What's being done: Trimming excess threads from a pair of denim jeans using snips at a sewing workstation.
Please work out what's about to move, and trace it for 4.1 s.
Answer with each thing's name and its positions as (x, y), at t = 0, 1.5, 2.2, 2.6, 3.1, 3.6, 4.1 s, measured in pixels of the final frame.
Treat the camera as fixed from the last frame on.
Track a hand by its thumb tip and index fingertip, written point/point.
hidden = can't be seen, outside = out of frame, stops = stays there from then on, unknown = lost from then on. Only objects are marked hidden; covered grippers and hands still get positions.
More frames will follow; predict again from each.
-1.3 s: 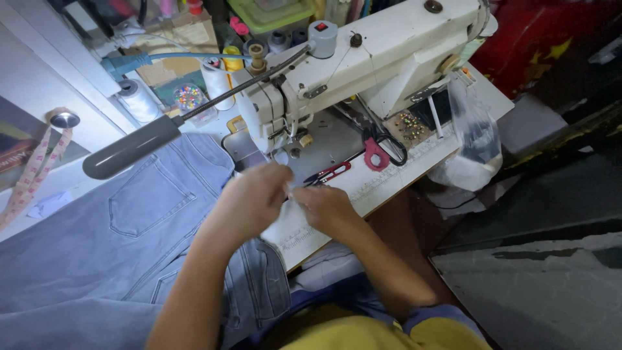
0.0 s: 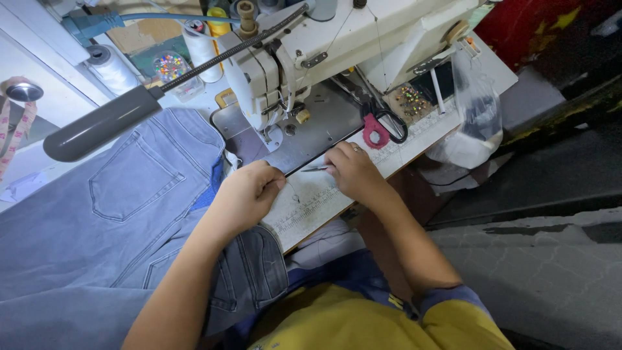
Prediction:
red thread snips: (326, 167) (341, 123) (346, 130) stops
left hand: (277, 183)/(281, 182) (257, 168)/(260, 167) (250, 163)/(251, 162) (247, 161)/(247, 163) (249, 152)/(249, 151) stops
right hand: (329, 166)/(325, 160) (330, 143)/(322, 131) (305, 245)/(300, 240) (462, 126)/(460, 127) (486, 60)/(483, 57) (481, 69)/(470, 63) (471, 32)/(480, 53)

